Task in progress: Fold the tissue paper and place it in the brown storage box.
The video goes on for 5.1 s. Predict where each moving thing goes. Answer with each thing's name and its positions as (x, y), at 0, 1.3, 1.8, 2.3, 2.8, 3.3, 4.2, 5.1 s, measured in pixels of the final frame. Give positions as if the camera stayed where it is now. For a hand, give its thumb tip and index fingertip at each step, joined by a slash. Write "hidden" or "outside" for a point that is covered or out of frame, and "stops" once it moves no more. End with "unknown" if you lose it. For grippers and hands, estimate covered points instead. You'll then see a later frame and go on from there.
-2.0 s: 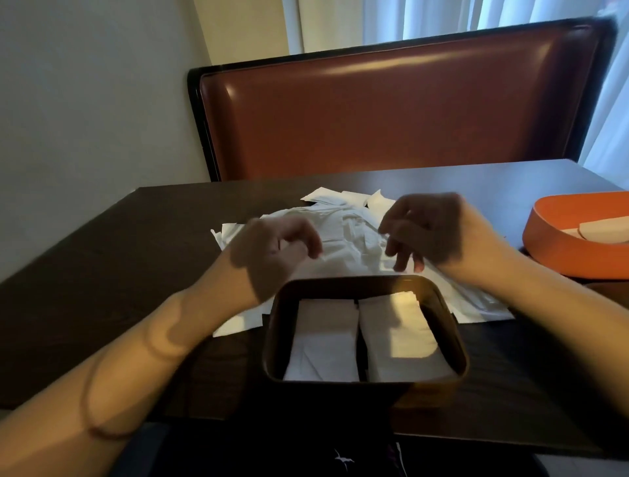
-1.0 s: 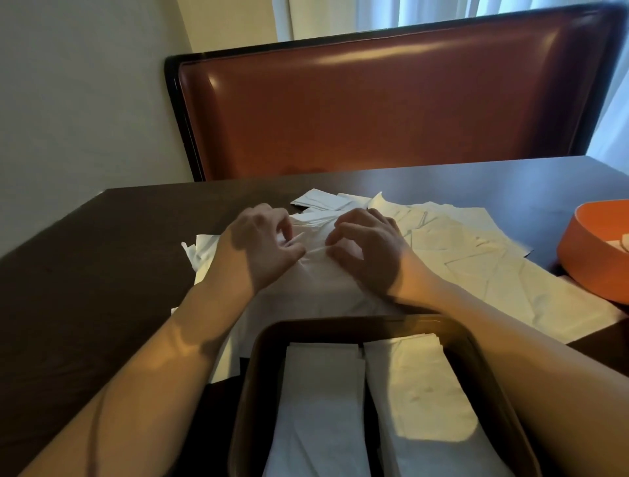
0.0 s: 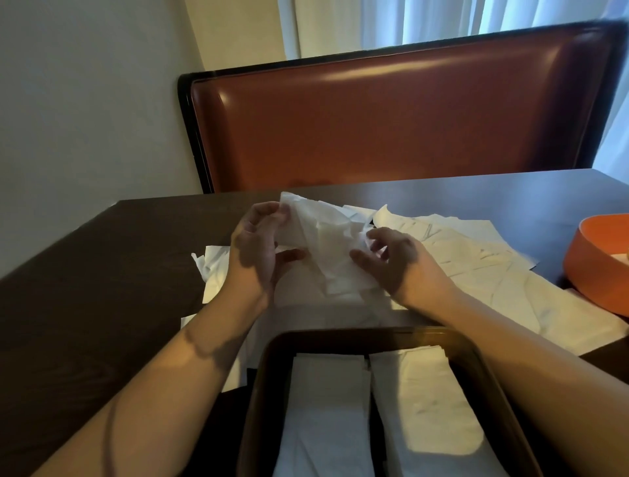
stack of folded white tissues: (316, 234) (319, 228) (341, 247) (345, 255) (300, 211) (283, 218) (276, 218) (282, 220)
white tissue sheet: (344, 254) (365, 262) (343, 247) hidden hidden hidden hidden hidden
white tissue sheet: hidden hidden hidden hidden hidden hidden (354, 250) (385, 235)
left hand: (286, 211)/(287, 210) (313, 211)/(317, 210) (317, 213)/(336, 210) (346, 231)/(346, 219) (302, 201)/(318, 186) (292, 199)/(293, 180) (287, 198)/(292, 180) (299, 204)/(301, 186)
right hand: (353, 246)/(362, 234) (368, 236)/(357, 226) (350, 226)/(358, 227) (353, 230)/(357, 206) (387, 202)/(384, 204) (356, 228)/(358, 259) (381, 225)/(375, 232) (397, 205)/(387, 201)

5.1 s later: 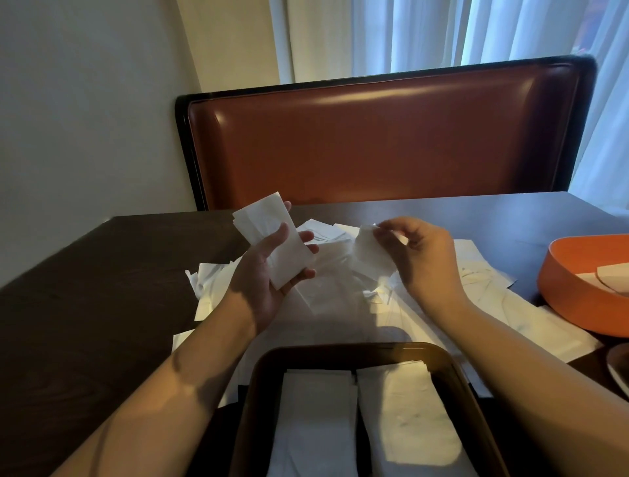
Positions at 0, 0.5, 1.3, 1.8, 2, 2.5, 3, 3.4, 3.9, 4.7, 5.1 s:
stack of folded white tissues: (274, 239) (275, 239) (292, 267) (303, 287) (311, 281) (270, 239) (258, 240) (266, 237) (306, 253) (318, 271) (301, 251)
white tissue sheet: (371, 254) (383, 222) (314, 272) (341, 290) (325, 276) hidden hidden hidden hidden hidden hidden
white tissue sheet: hidden hidden hidden hidden hidden (332, 265) (321, 266) (343, 226) (344, 272) (323, 273) hidden
right hand: (382, 226)/(373, 222) (407, 193)/(400, 192) (335, 233)/(327, 230) (341, 240)/(334, 240) (339, 228)/(332, 225) (361, 216)/(370, 202) (333, 247)/(333, 243) (378, 225)/(362, 217) (365, 239)/(360, 240) (347, 241)/(343, 238) (365, 242)/(376, 259)

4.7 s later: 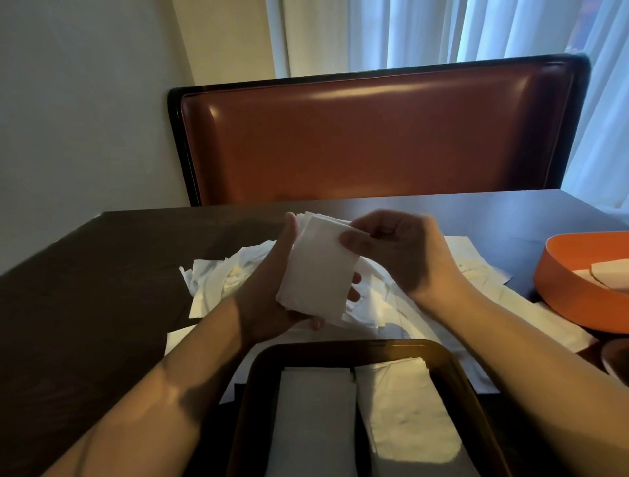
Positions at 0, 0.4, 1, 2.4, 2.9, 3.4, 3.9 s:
stack of folded white tissues: (316, 268) (299, 248) (284, 244) (300, 240) (285, 233) stops
white tissue sheet: hidden (355, 287) (360, 280) (342, 265) (329, 265) stops
left hand: (290, 212)/(356, 240) (313, 229)/(321, 226) (294, 223)/(301, 218) (327, 271)/(329, 241) (318, 256)/(312, 231) stops
right hand: (345, 237)/(342, 234) (363, 238)/(374, 256) (366, 243)/(369, 242) (372, 230)/(355, 227) (346, 270)/(349, 250) (362, 241)/(358, 238) (378, 247)/(366, 241)

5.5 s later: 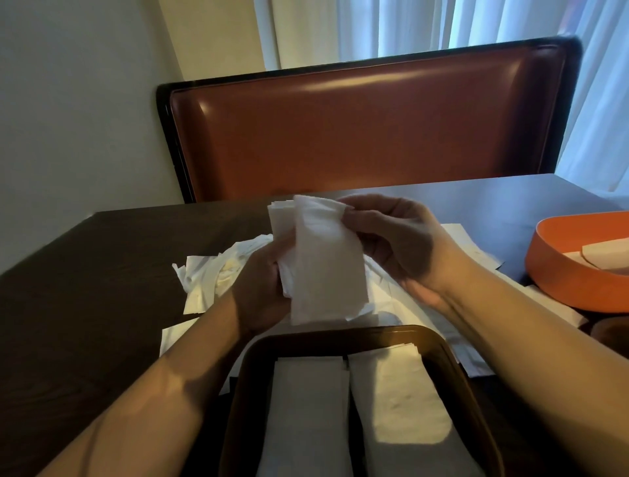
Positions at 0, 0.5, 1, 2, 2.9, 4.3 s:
stack of folded white tissues: hidden (312, 259) (267, 240) (288, 249) (296, 258) (313, 255)
white tissue sheet: hidden (359, 293) (342, 282) (356, 238) (354, 219) hidden
right hand: (349, 220)/(339, 211) (348, 218)/(339, 206) (339, 280)/(333, 251) (361, 227)/(342, 206) (368, 202)/(351, 184) (315, 231)/(327, 239)

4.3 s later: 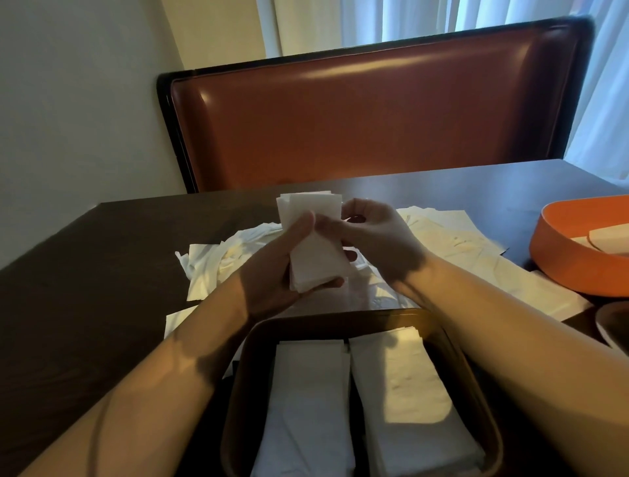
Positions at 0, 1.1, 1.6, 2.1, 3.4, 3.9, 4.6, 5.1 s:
stack of folded white tissues: (314, 241) (329, 221) (322, 239) (260, 212) (266, 212) (267, 213) (295, 225) (298, 225)
white tissue sheet: hidden hidden hidden (332, 248) (360, 223) (375, 199) (352, 219) (354, 217)
white tissue sheet: hidden hidden hidden hidden hidden (352, 240) (338, 277) (340, 271)
left hand: (309, 215)/(337, 221) (306, 220)/(312, 222) (330, 233)/(359, 247) (275, 204)/(285, 208) (284, 209)/(291, 210) (285, 209)/(291, 208) (300, 209)/(316, 217) (319, 228)/(325, 223)
right hand: (316, 217)/(328, 225) (350, 217)/(345, 205) (328, 216)/(328, 211) (339, 235)/(355, 256) (375, 210)/(367, 211) (383, 180)/(386, 178) (359, 199)/(349, 193) (366, 198)/(357, 193)

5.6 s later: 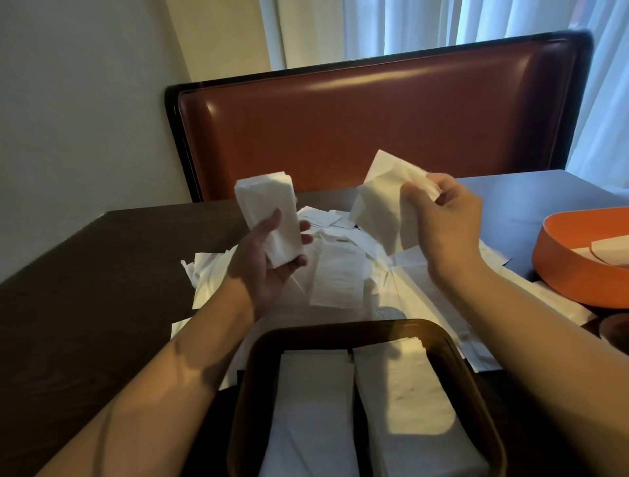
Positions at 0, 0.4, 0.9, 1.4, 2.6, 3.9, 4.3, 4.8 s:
stack of folded white tissues: (271, 217) (293, 237) (303, 237) (282, 221) (310, 239) (279, 221) (302, 217) (323, 249)
white tissue sheet: (393, 200) (337, 241) (330, 244) (325, 226) (328, 242) hidden hidden hidden
left hand: (285, 209)/(294, 206) (295, 212)/(330, 229) (317, 232)/(333, 235) (317, 249)/(312, 224) (332, 263)/(330, 237) (288, 208)/(306, 200) (306, 205)/(320, 196) (302, 250)/(311, 228)
right hand: (409, 179)/(409, 175) (348, 216)/(341, 214) (340, 221)/(350, 211) (350, 221)/(348, 218) (347, 207)/(358, 193) (336, 219)/(332, 217) (325, 241)/(323, 238) (340, 252)/(338, 234)

